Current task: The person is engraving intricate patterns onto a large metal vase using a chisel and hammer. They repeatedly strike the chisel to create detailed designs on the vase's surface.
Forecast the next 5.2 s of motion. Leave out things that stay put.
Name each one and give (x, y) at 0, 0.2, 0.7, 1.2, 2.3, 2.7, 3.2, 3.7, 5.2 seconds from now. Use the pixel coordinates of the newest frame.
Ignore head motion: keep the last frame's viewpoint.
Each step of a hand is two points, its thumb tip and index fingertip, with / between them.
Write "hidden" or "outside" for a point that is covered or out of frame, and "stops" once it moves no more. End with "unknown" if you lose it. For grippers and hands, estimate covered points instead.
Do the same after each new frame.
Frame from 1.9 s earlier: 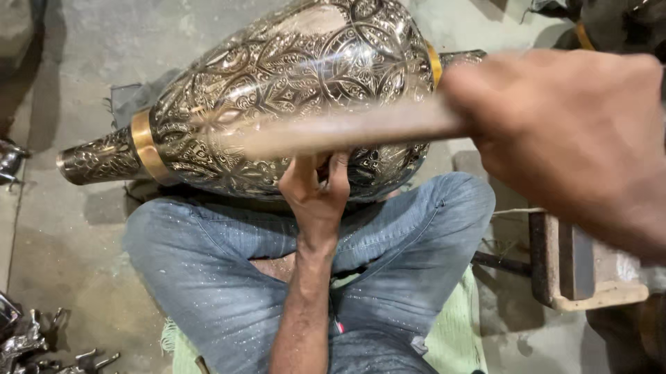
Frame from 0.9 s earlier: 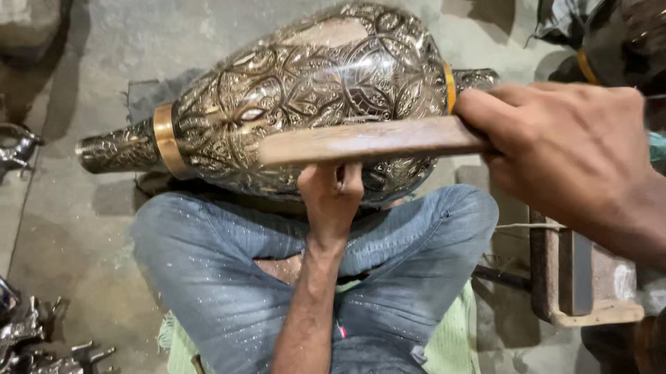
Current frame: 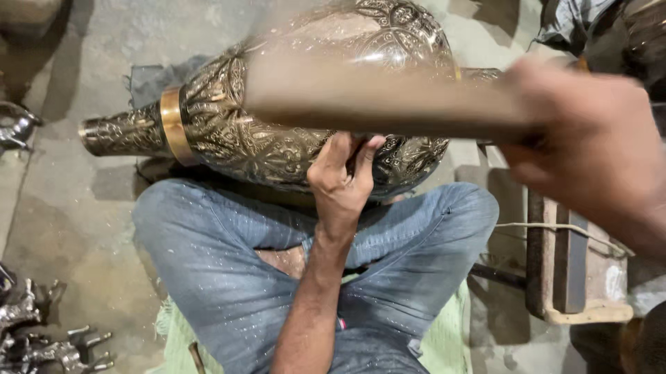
wooden mallet stick: (401, 102) (394, 99) (399, 78) (386, 107) (385, 121) (414, 112) (450, 110) (397, 148) (349, 135)
small metal chisel: (355, 143) (357, 141) (355, 137) (351, 146) (347, 164) (330, 150) (346, 146) (342, 175) (342, 172)
left hand: (377, 135)/(365, 126) (376, 135)/(368, 122) (378, 132)/(367, 113) (373, 130)/(361, 120) (370, 134)/(359, 127) (352, 136)/(338, 126) (367, 143)/(351, 127) (353, 150)/(345, 142) (359, 144)/(348, 135)
right hand: (489, 124)/(498, 96) (500, 130)/(508, 114) (497, 110)/(502, 92) (501, 118)/(509, 103) (505, 125)/(507, 98) (507, 117)/(524, 109) (517, 149)/(536, 124) (495, 159)/(494, 136) (460, 160)/(469, 123)

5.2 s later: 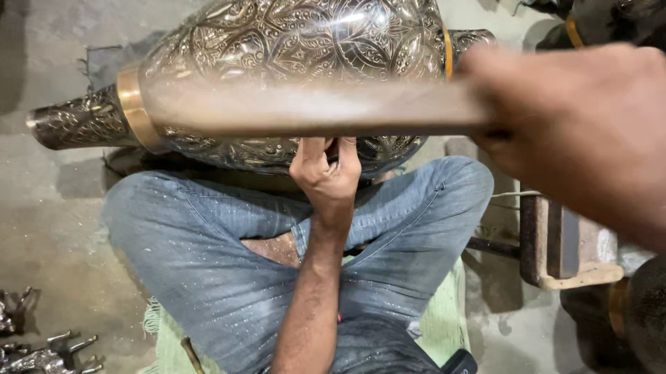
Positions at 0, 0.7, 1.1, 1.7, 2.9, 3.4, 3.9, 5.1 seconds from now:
wooden mallet stick: (338, 108) (290, 100) (361, 122) (310, 109) (385, 123) (282, 128) (308, 140) (466, 153)
small metal chisel: (332, 152) (328, 152) (330, 154) (327, 152) (327, 154) hidden hidden (423, 78)
left hand: (349, 119)/(336, 110) (340, 120)/(332, 118) (345, 123)/(338, 113) (341, 119)/(333, 115) (334, 123)/(330, 117) (340, 128)/(336, 128) (337, 140)/(336, 131) (408, 79)/(445, 68)
right hand: (462, 127)/(471, 85) (465, 128)/(483, 97) (472, 113)/(494, 101) (452, 123)/(475, 99) (492, 137)/(517, 114) (460, 143)/(479, 103) (454, 130)/(470, 109) (472, 204)/(488, 178)

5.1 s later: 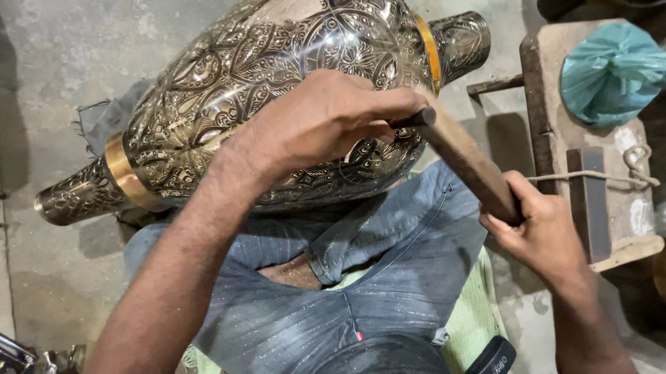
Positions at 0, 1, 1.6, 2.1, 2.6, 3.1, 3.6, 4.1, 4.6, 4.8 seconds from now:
wooden mallet stick: (470, 164) (588, 169) (558, 175) (488, 151) (477, 130) (545, 152) (447, 124) (448, 127) (510, 143) (451, 129)
small metal chisel: (408, 119) (403, 118) (415, 130) (405, 128) (394, 129) (392, 131) (378, 134) (371, 139) (377, 146) (364, 144)
left hand: (392, 120)/(429, 108) (393, 136)/(415, 113) (394, 125)/(425, 116) (389, 129)/(408, 117) (381, 136)/(400, 113) (383, 139)/(399, 121) (358, 136)/(377, 120) (367, 153)/(372, 124) (358, 152)/(372, 134) (356, 152)/(369, 130)
right hand: (484, 218)/(498, 189) (522, 183)/(543, 179) (479, 178)/(492, 177) (471, 183)/(488, 179) (497, 184)/(503, 171) (489, 171)/(497, 155) (488, 175)/(500, 161) (499, 180)/(501, 164) (482, 175)/(497, 159) (492, 176)/(500, 167)

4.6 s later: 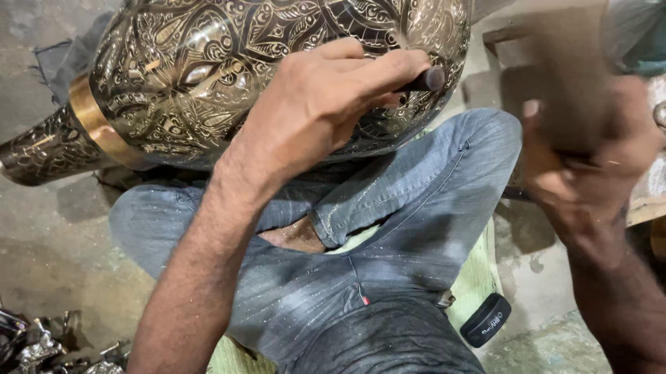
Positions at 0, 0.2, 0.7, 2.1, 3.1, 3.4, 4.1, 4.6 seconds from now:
wooden mallet stick: (570, 83) (493, 69) (596, 91) (455, 111) (553, 105) (609, 39) (519, 24) outside
small metal chisel: (416, 82) (401, 78) (396, 93) (55, 204) outside outside outside outside
left hand: (390, 91)/(412, 66) (389, 90)/(410, 59) (378, 108)/(387, 73) (107, 183)/(63, 177) outside (408, 11)/outside (402, 10)/outside (407, 4)/outside
right hand: (528, 125)/(549, 104) (537, 127)/(551, 115) (528, 127)/(555, 110) (499, 164)/(501, 124) (512, 166)/(514, 152) (583, 139)/(595, 100) (586, 86)/(600, 36) (581, 68)/(592, 46)

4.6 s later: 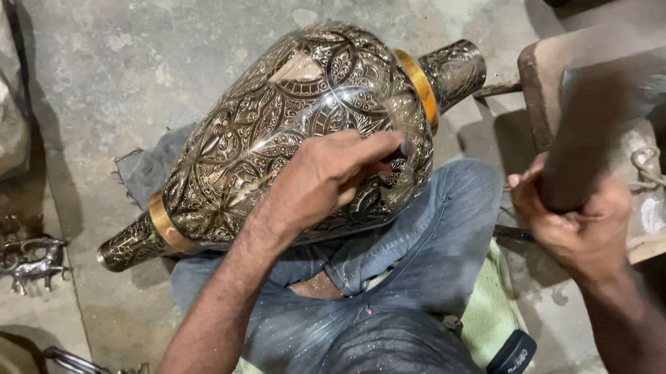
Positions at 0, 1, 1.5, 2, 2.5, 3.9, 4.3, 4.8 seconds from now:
wooden mallet stick: (588, 130) (459, 158) (473, 143) (510, 143) (487, 143) (422, 278) (378, 278) (378, 278)
small metal chisel: (393, 154) (388, 166) (400, 156) (403, 160) (404, 159) (33, 291) (97, 279) hidden
left hand: (381, 165)/(400, 144) (382, 172)/(407, 153) (376, 157)/(409, 147) (378, 158)/(412, 149) (382, 164)/(407, 154) (50, 254)/(16, 260) (31, 255)/(76, 222) (23, 216)/(90, 192)
right hand: (511, 193)/(515, 179) (510, 201)/(513, 177) (502, 196)/(505, 174) (502, 195)/(511, 192) (493, 189)/(503, 178) (466, 295)/(450, 271) (494, 104)/(489, 99) (505, 16)/(482, 45)

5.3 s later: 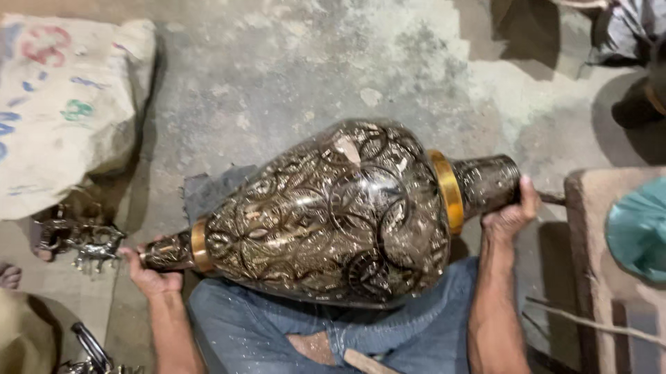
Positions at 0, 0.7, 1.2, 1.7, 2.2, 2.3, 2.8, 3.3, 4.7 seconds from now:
wooden mallet stick: (373, 365) outside outside (540, 271) (484, 218) (464, 244) (457, 239) (484, 203) (464, 211)
small metal chisel: hidden (135, 213) (366, 207) (388, 221) (385, 222) (380, 230) (380, 231) (381, 223) (380, 222)
left hand: (100, 230)/(136, 230) (160, 212)/(153, 191) (371, 230)/(376, 191) (377, 234)/(401, 213) (369, 230)/(393, 215) (373, 234)/(391, 217) (372, 232)/(392, 225) (372, 236)/(387, 223) (370, 235)/(387, 217)
right hand: (539, 160)/(526, 166) outside outside (574, 326)/(573, 292) (549, 276)/(548, 249) (537, 275)/(534, 246) (532, 280)/(532, 260) (518, 266)/(516, 249) (517, 252)/(511, 242)

